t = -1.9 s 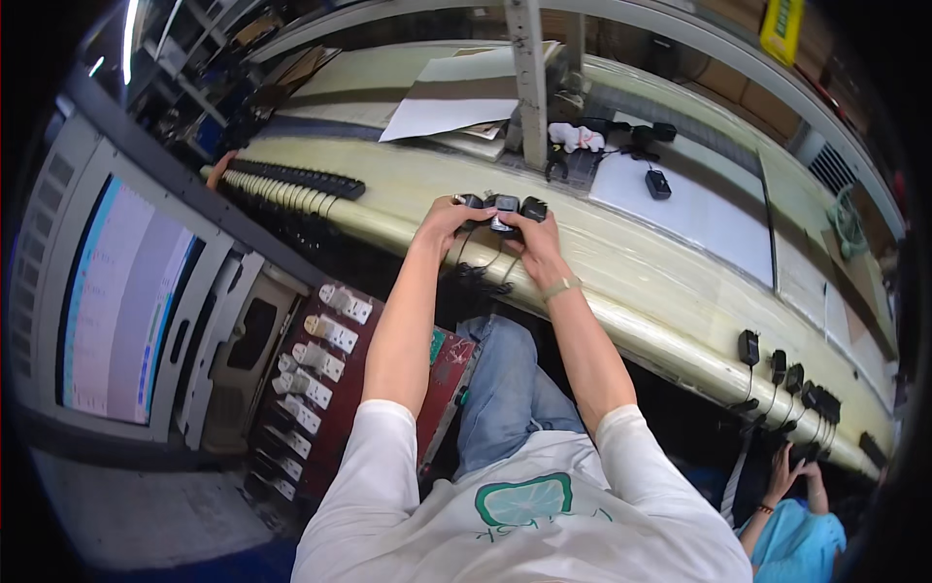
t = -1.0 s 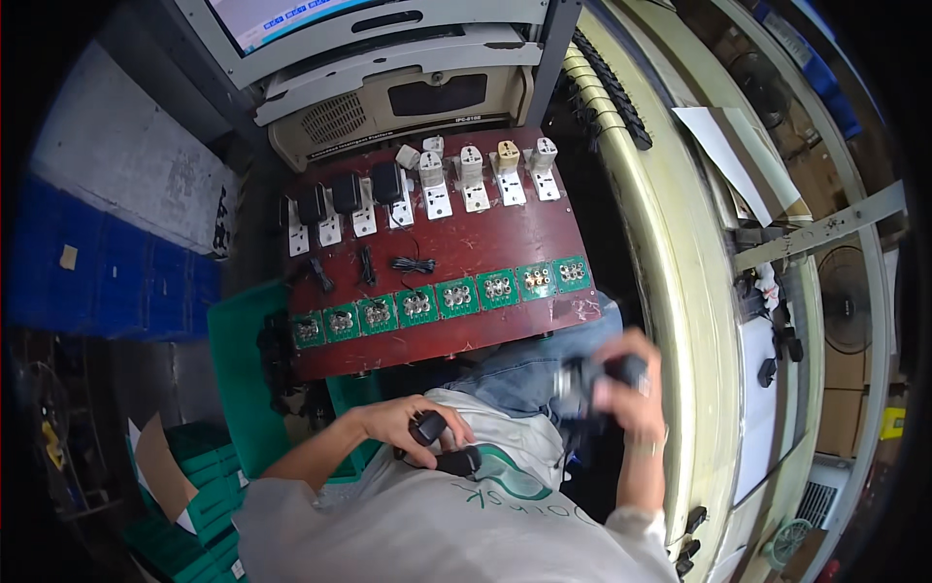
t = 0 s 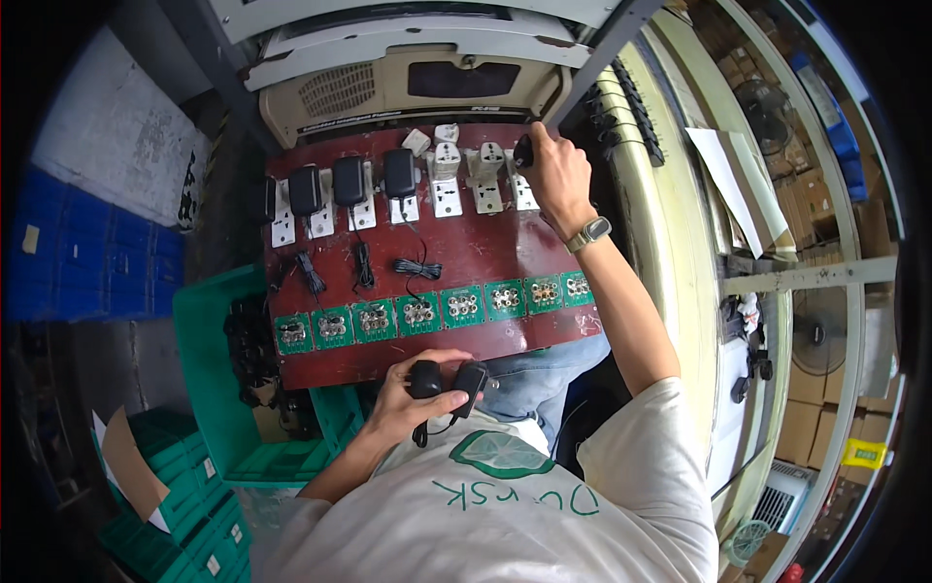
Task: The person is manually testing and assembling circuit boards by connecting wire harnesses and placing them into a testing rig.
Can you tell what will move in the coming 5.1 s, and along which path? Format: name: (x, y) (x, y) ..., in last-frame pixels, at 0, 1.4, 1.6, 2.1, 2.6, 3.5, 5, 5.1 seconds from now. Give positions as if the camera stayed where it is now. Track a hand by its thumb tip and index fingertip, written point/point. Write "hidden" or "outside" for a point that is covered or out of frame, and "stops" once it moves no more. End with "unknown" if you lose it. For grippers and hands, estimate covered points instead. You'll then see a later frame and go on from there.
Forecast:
black power adapter with cord: (469, 385) (494, 155) (496, 167) stops
black power adapter with cord: (424, 380) (483, 140) (434, 121) (430, 127) hidden hidden (446, 161) (446, 161)
left hand: (460, 401)/(466, 355) (504, 161)/(476, 155) (460, 122)/(434, 129) (405, 160)/(427, 121) (405, 155)/(419, 125) (416, 164)/(416, 146) (547, 226)/(541, 220) (542, 226)/(537, 221)
right hand: (527, 162)/(540, 142) (553, 198)/(580, 153) (566, 212)/(584, 184) (564, 228)/(568, 217) (566, 229)/(569, 215) (568, 230)/(571, 218) (590, 270)/(592, 275) (586, 275)/(589, 278)

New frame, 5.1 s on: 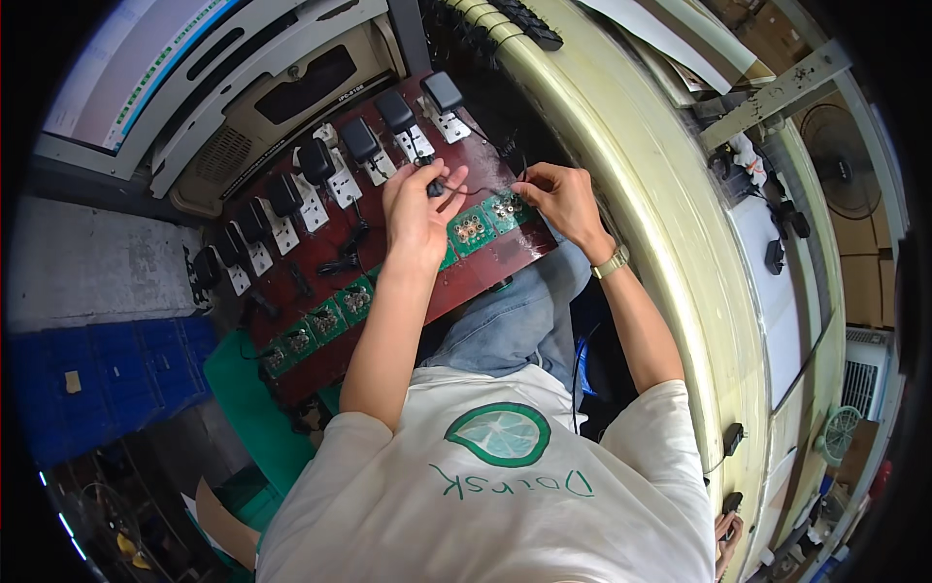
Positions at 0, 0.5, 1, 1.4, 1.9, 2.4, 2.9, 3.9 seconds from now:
left hand: (436, 166)/(433, 163) (406, 182)/(412, 171) (395, 242)/(392, 226) (422, 233)/(409, 218) (385, 193)/(398, 202) (360, 234)/(345, 225) (368, 229)/(365, 213) (372, 218)/(357, 212)
right hand: (519, 191)/(527, 193) (515, 190)/(525, 179) (487, 207)/(490, 208) (484, 216)/(483, 208) (454, 223)/(453, 210) (429, 238)/(438, 236) (452, 234)/(454, 229) (419, 230)/(422, 225)

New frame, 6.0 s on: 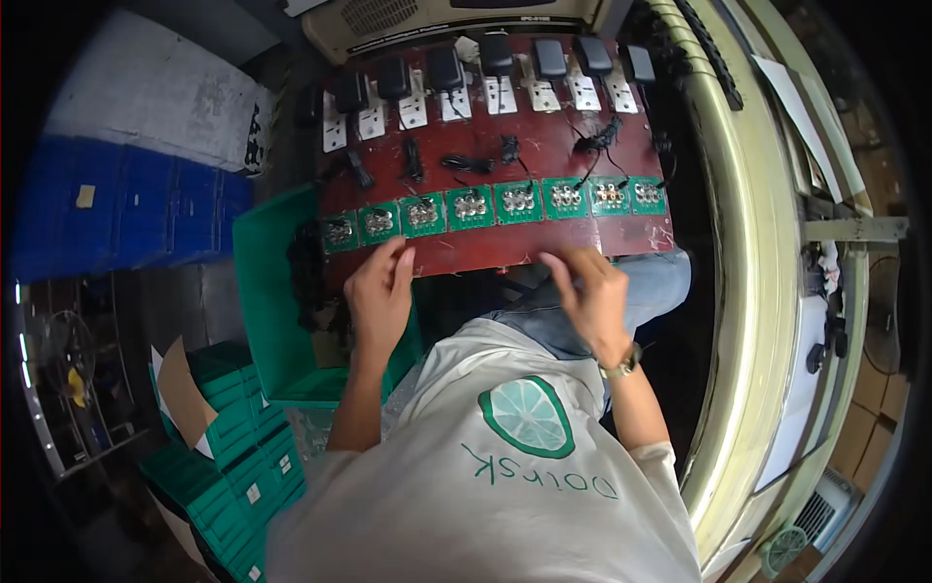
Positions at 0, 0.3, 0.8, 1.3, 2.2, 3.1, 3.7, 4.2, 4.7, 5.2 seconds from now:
black power adapter with cord: (444, 67) (444, 67) (444, 67) (444, 67) (468, 63) (841, 392) (720, 507) (725, 524) stops
black power adapter with cord: (393, 77) (393, 77) (393, 77) (393, 77) (406, 71) (816, 447) hidden hidden hidden hidden
black power adapter with cord: (351, 90) (351, 90) (351, 90) (351, 90) (368, 86) (721, 390) (739, 489) stops
black power adapter with cord: (309, 106) (309, 106) (309, 106) (309, 106) (332, 100) (760, 256) (761, 461) stops
black power adapter with cord: hidden hidden hidden hidden hidden hidden (733, 53) (723, 64) (781, 359) (792, 398)
black power adapter with cord: hidden hidden hidden hidden hidden hidden (736, 71) (724, 81) (767, 358) (770, 419)
black power adapter with cord: hidden hidden hidden hidden hidden hidden (738, 88) (714, 94) (771, 397) (752, 438)
black power adapter with cord: hidden hidden hidden hidden hidden hidden (739, 107) (716, 111) (774, 411) (758, 444)
left hand: (412, 262)/(406, 251) (438, 212)/(433, 202) (327, 229)/(319, 235) (348, 236)/(347, 227) (393, 88)/(354, 102) (707, 417)/(758, 285) (768, 439)/(776, 423) (695, 70)/(695, 65) (748, 326)/(752, 292) (715, 380)/(754, 336)
right hand: (550, 261)/(559, 255) (483, 205)/(485, 196) (443, 204)/(459, 193) (396, 224)/(395, 217) (395, 75)/(451, 56) (755, 441)/(786, 374) (723, 500)/(720, 520) (745, 407)/(750, 410) (758, 364)/(758, 381) (703, 421)/(759, 410)

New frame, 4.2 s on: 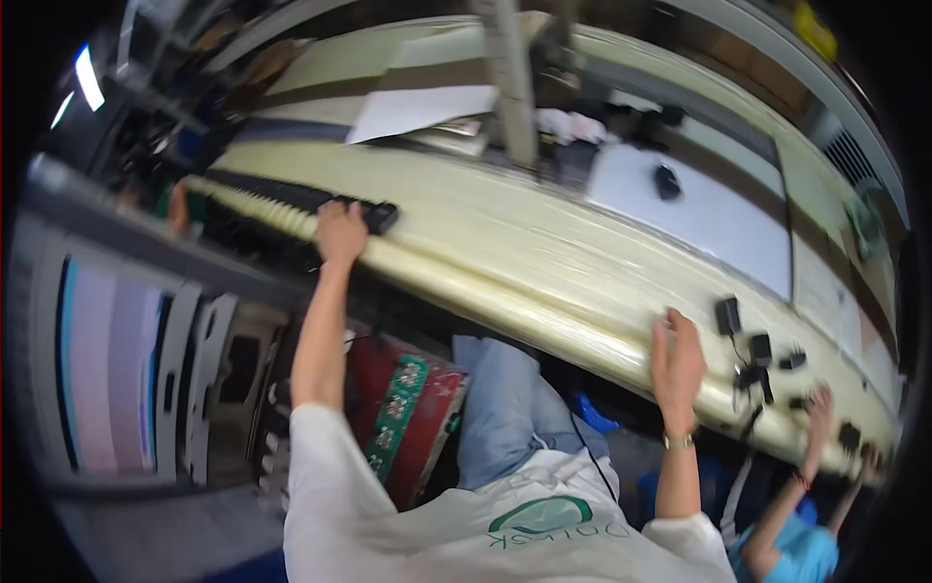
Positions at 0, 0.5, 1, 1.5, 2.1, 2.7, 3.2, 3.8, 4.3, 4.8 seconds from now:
black power adapter with cord: (332, 206) (599, 288) (516, 463) outside (248, 515) (251, 542) (254, 562) (260, 519) stops
black power adapter with cord: (349, 208) (612, 291) (554, 472) outside (263, 519) (254, 490) (265, 505) stops
black power adapter with cord: (367, 214) (652, 307) (606, 449) (532, 565) (265, 474) (266, 481) stops
black power adapter with cord: (383, 219) (668, 300) (640, 419) (514, 541) (242, 454) (244, 451) (245, 448) (271, 444) (273, 447) (272, 452)
left hand: (348, 214)/(345, 210) (584, 282)/(557, 256) (512, 472)/(502, 407) outside (260, 497)/(251, 489) (268, 486)/(258, 481) (257, 550)/(252, 542) (277, 514)/(250, 508) (278, 521)/(258, 516) (278, 517)/(255, 515)
right hand: (659, 329)/(670, 314) (625, 290)/(651, 281) (579, 463)/(619, 386) (558, 555)/(516, 528) (260, 453)/(237, 431) (264, 471)/(250, 455) (257, 446)/(240, 424) (283, 438)/(265, 439) (290, 455)/(290, 450) (286, 458)/(286, 454)

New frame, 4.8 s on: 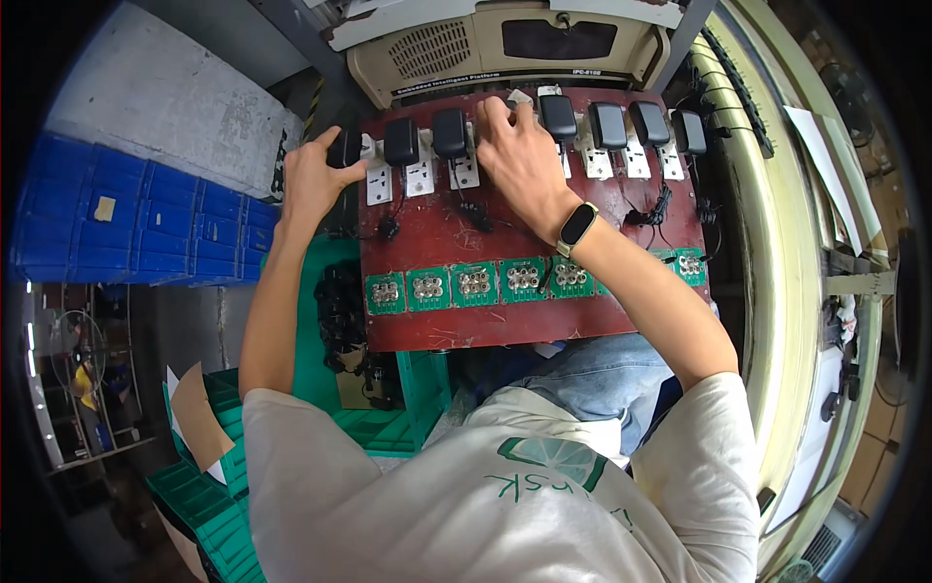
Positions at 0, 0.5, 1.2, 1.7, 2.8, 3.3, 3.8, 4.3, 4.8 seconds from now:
left hand: (363, 167)/(334, 135) (366, 171)/(343, 135) (445, 215)/(447, 193) (447, 327)/(465, 315) (473, 268)/(471, 253) (473, 273)/(471, 260) (478, 278)/(479, 264) (363, 255)/(351, 234) (374, 257)/(377, 235)
right hand: (497, 142)/(500, 140) (503, 150)/(480, 114) (507, 174)/(514, 140) (546, 249)/(523, 244) (538, 268)/(542, 264) (533, 270)/(541, 268) (536, 272)/(541, 269) (555, 275)/(561, 265) (384, 262)/(386, 258)

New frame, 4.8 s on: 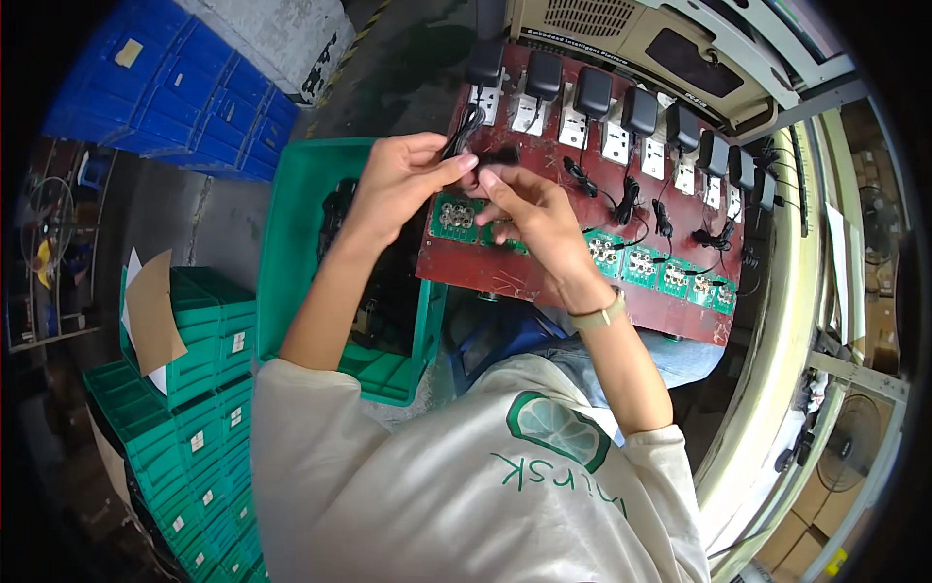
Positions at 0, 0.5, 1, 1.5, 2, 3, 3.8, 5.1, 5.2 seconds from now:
left hand: (465, 174)/(469, 154) (471, 218)/(480, 211) (415, 227)/(428, 218) (456, 210)/(448, 200) (457, 216)/(453, 206) (446, 215)/(449, 204) (500, 310)/(494, 306) (688, 285)/(694, 256) (690, 283)/(697, 252)
right hand: (483, 183)/(476, 180) (560, 216)/(541, 226) (513, 250)/(510, 240) (551, 218)/(542, 207) (536, 218)/(537, 215) (555, 353)/(566, 318) (678, 352)/(679, 345) (721, 298)/(733, 294) (716, 297)/(723, 295)

